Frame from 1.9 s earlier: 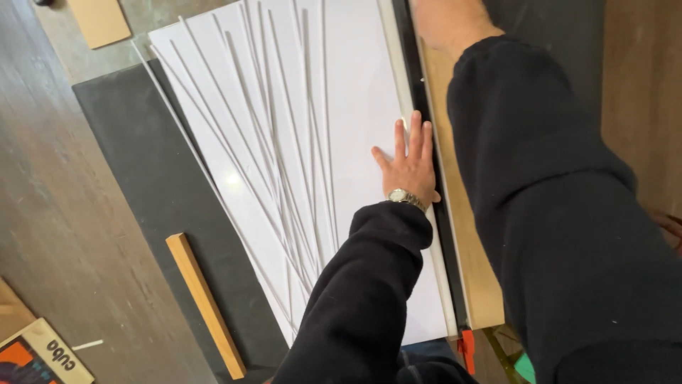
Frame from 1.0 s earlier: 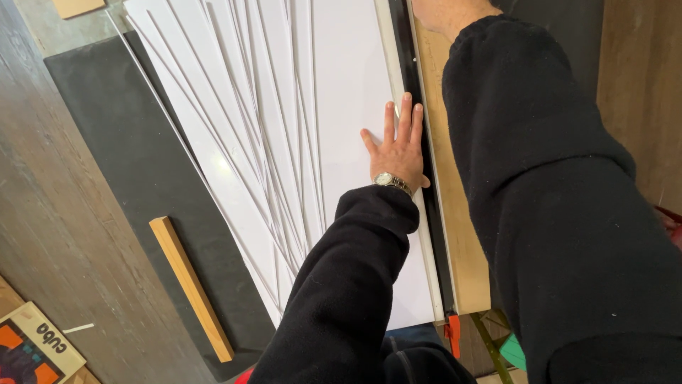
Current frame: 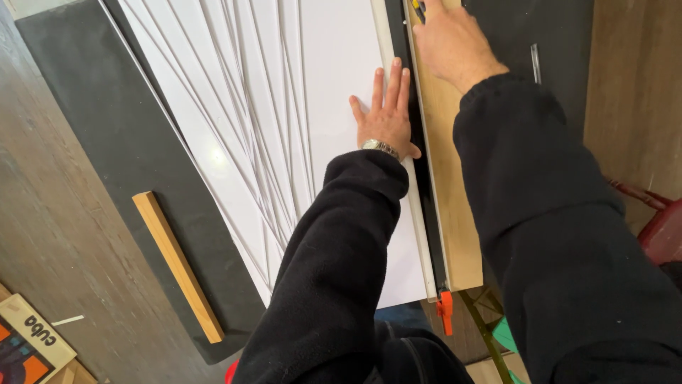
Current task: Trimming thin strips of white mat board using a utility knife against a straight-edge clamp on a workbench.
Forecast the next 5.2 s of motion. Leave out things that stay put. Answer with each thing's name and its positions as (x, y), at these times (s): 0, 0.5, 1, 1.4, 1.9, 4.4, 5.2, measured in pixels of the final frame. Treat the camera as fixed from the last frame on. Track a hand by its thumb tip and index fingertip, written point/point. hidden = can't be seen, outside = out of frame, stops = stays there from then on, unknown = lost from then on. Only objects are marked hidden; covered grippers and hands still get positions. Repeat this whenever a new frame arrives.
yellow and black utility knife: (418, 10) (427, 70) (438, 144) (444, 212) (446, 266) hidden (435, 27)
left hand: (416, 158)/(404, 67) (415, 157)/(404, 65) (414, 157)/(405, 67) (411, 154)/(403, 68) (410, 153)/(402, 70) (427, 144)/(420, 48) (422, 146)/(413, 52)
right hand: (418, 27)/(428, 8) (432, 102)/(438, 68) (443, 179)/(449, 147) (448, 246)/(454, 219) (451, 300)/(455, 274) unknown

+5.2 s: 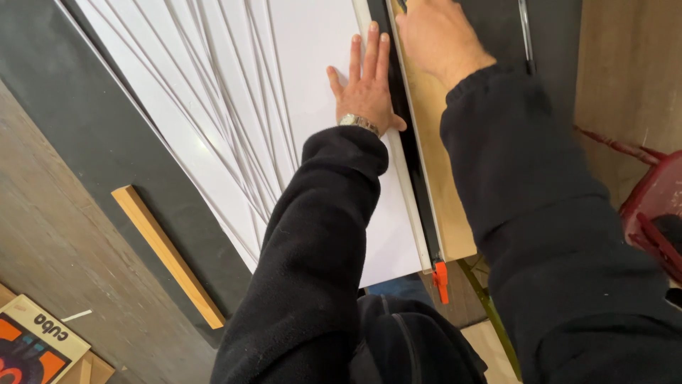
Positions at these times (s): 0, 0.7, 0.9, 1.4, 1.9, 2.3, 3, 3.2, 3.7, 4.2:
yellow and black utility knife: (402, 5) (416, 103) (419, 124) (424, 172) (432, 208) (435, 232) (439, 254) (440, 264) (440, 274) (446, 281)
left hand: (400, 129)/(382, 34) (396, 129)/(379, 36) (394, 128)/(397, 44) (387, 126)/(394, 52) (389, 125)/(392, 55) (388, 125)/(389, 56) (391, 115)/(371, 88) (391, 114)/(373, 95) (388, 108)/(371, 88) (390, 123)/(393, 45)
right hand: (400, 17)/(410, 7) (421, 139)/(426, 107) (424, 161)/(430, 132) (429, 204)/(433, 181) (436, 239)/(440, 216) (440, 263)/(444, 240) (447, 288)/(449, 262) (449, 298)/(450, 273) (450, 309)/(449, 285) (454, 315)/(454, 291)

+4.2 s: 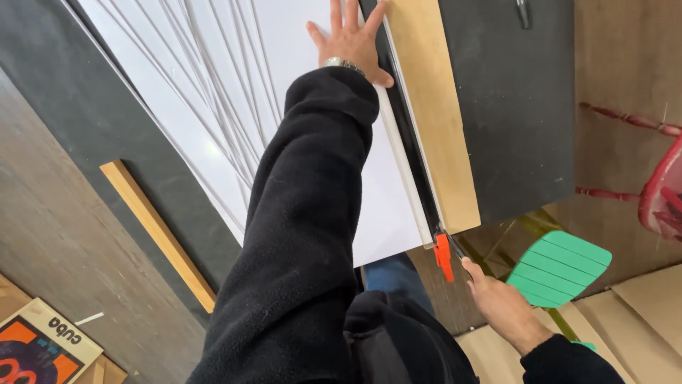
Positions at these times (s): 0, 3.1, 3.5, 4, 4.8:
yellow and black utility knife: (459, 252) (497, 100) (495, 118) (484, 84) (428, 157)
thin white mat board strip: hidden (455, 126) (425, 117) (415, 96) (410, 106)
left hand: (385, 84)/outside (386, 64)/(369, 52) (378, 62)/(375, 54) (408, 127)/(429, 95) (396, 118)/(410, 106)
right hand: (470, 288)/(468, 263) (458, 124)/(460, 114) (480, 144)/(502, 131) (476, 109)/(502, 98) (436, 180)/(437, 155)

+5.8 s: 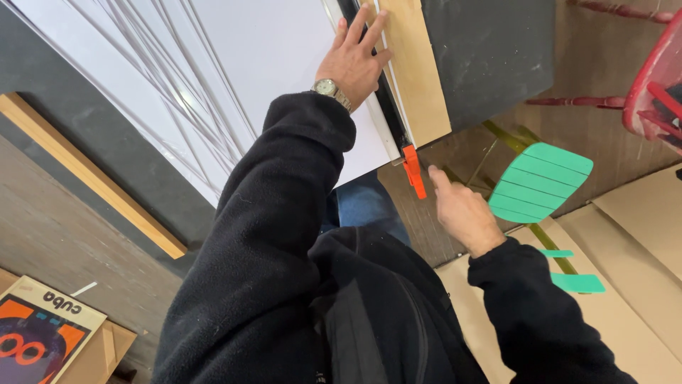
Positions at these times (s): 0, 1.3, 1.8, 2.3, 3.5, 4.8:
thin white mat board strip: (388, 59) (318, 90) (171, 107) (190, 116) stops
black straight-edge clamp with orange lever: (384, 87) (384, 87) (384, 87) (363, 90) stops
large white mat board: (218, 66) (218, 66) (218, 66) (218, 66) (224, 88) (225, 94)
left hand: (371, 75)/(385, 49) (341, 152)/(329, 126) (200, 161)/(196, 148) (365, 175)/(386, 141) (374, 174)/(393, 138) (374, 176)/(392, 138)
right hand: (443, 202)/(436, 179) (343, 189)/(347, 184) (376, 202)/(383, 200) (387, 194)/(403, 178) (387, 178)/(395, 178) (387, 178)/(394, 178)

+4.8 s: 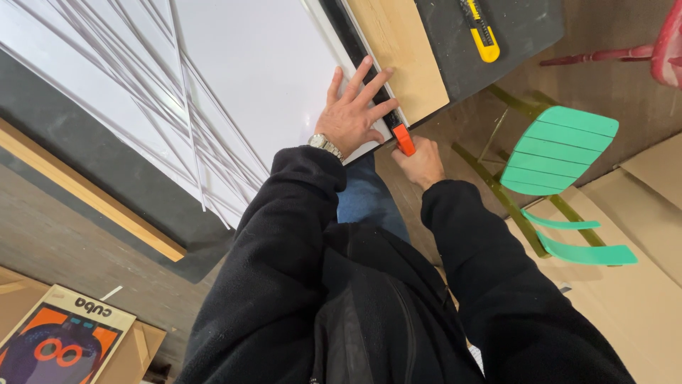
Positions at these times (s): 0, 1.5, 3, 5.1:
black straight-edge clamp with orange lever: (358, 55) (352, 18) (355, 14) (357, 63)
large white mat board: (224, 80) (173, 37) (176, 31) hidden
left hand: (381, 146)/(395, 104) outside outside unknown
right hand: (396, 151)/(404, 151) (404, 162)/(404, 157) (409, 162)/(410, 159) (396, 169)/(395, 166)

